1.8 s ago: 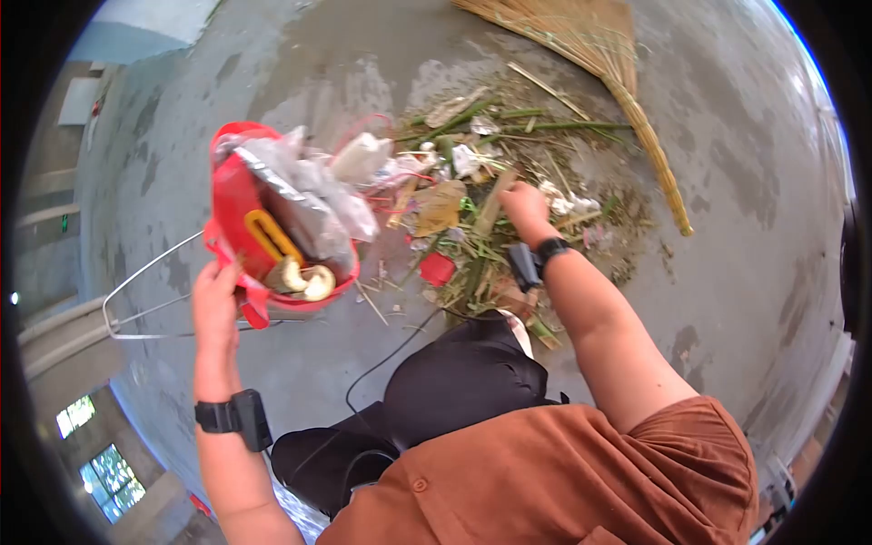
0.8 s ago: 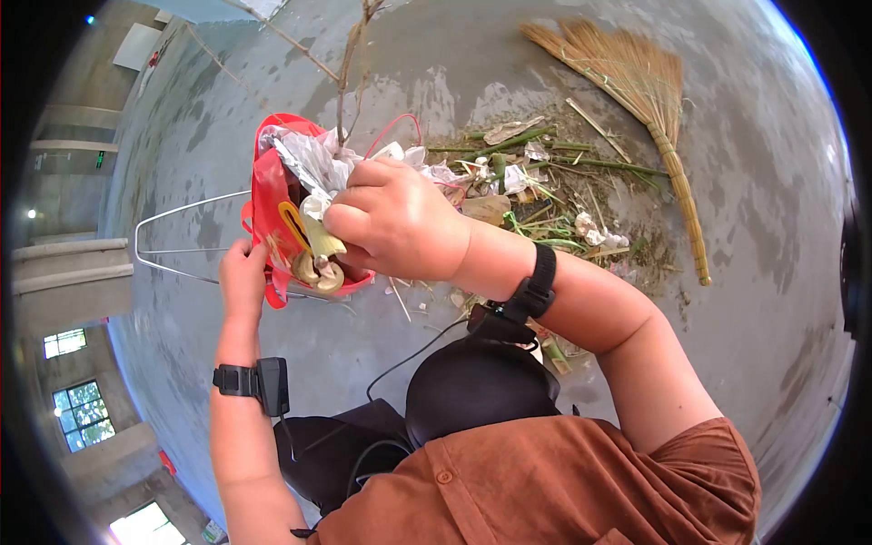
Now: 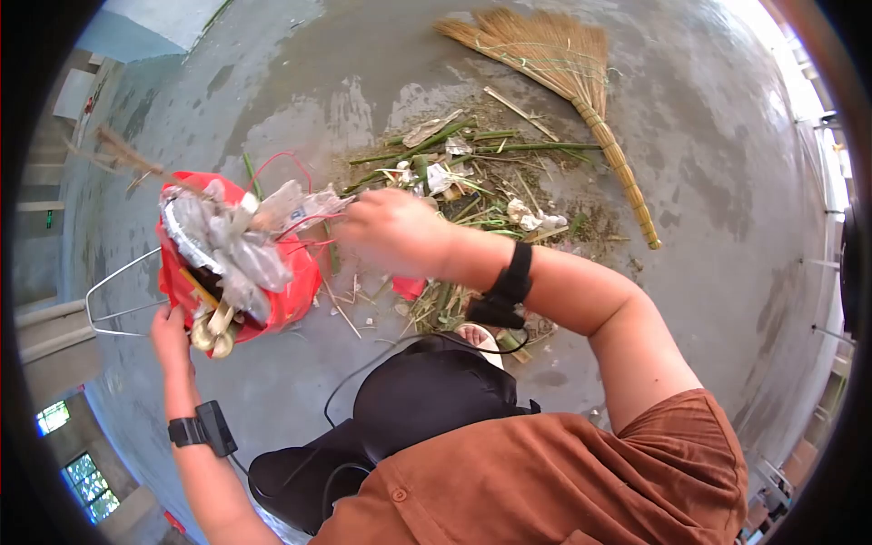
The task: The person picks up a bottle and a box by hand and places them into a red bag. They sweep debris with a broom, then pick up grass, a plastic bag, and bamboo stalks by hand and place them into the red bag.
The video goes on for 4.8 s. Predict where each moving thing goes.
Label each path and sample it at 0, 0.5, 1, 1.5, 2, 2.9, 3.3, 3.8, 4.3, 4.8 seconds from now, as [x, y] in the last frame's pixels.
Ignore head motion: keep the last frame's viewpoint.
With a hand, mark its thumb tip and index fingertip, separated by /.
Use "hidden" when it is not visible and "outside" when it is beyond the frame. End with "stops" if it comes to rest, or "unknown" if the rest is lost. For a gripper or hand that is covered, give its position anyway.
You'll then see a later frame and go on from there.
red bag: [243, 262] [246, 259] [242, 273] [241, 270] [240, 267] [229, 262] [223, 264] [225, 271] [222, 284] [221, 291]
bunch of long green bamboo stalks: [477, 150] [477, 150] [438, 120] [460, 133] [456, 127] [421, 43] [453, 61] [442, 88] hidden [46, 298]
right hand: [367, 249]/[355, 240] [454, 168]/[452, 167] [452, 144]/[448, 139] [519, 152]/[516, 147] [513, 147]/[510, 136] [533, 118]/[543, 108] [532, 168]/[535, 157] [499, 123]/[493, 123] unknown

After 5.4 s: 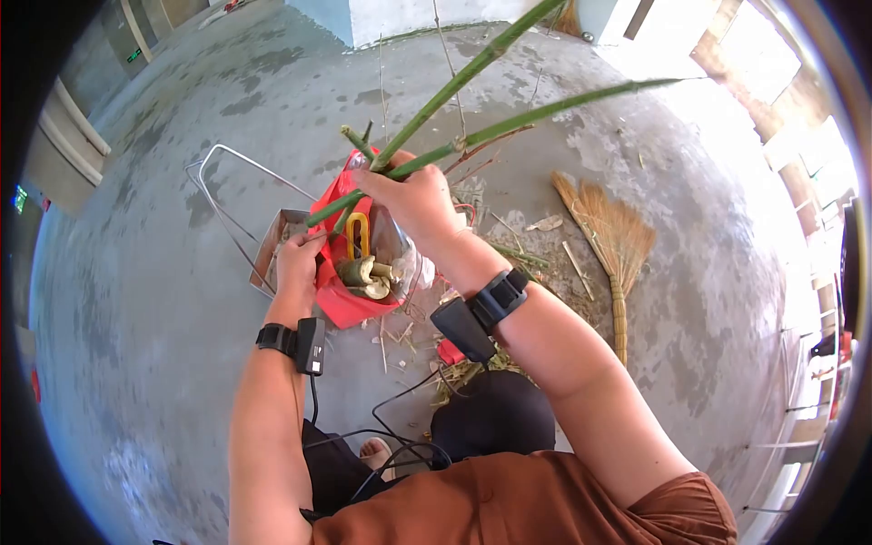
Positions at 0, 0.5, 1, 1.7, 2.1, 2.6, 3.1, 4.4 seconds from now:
bunch of long green bamboo stalks: [443, 129] [419, 119] [409, 136] [426, 155] [413, 164] [356, 179] [297, 183] [297, 183]
crumpled silvery plastic bag: [402, 256] [402, 256] [402, 256] [402, 256] [402, 256] [402, 256] [372, 216] [374, 210]
left hand: [322, 232]/[324, 231] [317, 233]/[320, 236] [312, 235]/[314, 241] [307, 238]/[308, 241] [315, 238]/[310, 246] [314, 240]/[311, 247] [299, 239]/[301, 243] [338, 238]/[335, 239]
right hand: [361, 176]/[370, 178] [352, 191]/[370, 181] [357, 176]/[374, 163] [383, 179]/[385, 186] [340, 231]/[357, 229] [321, 232]/[347, 236] [381, 245]/[383, 239] [413, 249]/[415, 232]

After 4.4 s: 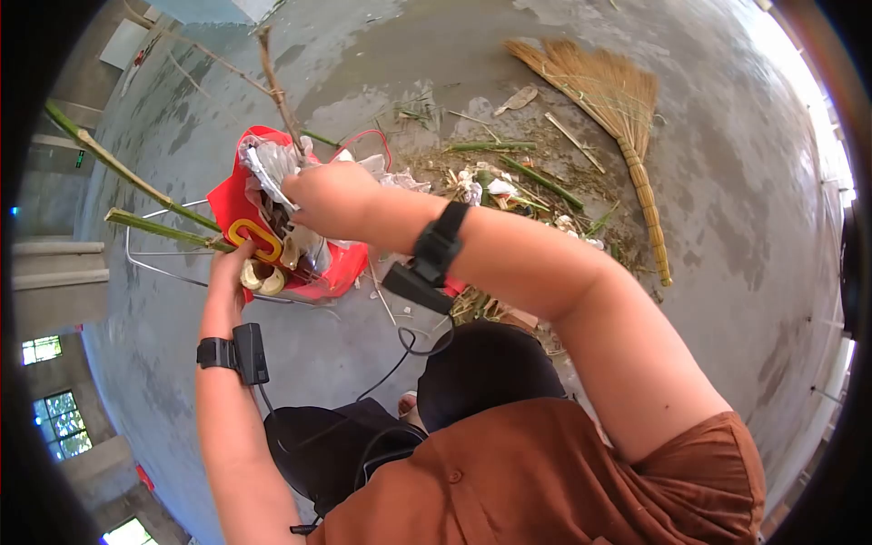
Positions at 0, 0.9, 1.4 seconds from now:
crumpled silvery plastic bag: [282, 184] [264, 221] [264, 221]
left hand: [250, 237]/[254, 236] [233, 248]/[234, 247] [232, 254]/[234, 247]
right hand: [305, 217]/[305, 196] [550, 181]/[546, 177] [488, 184]/[488, 174]

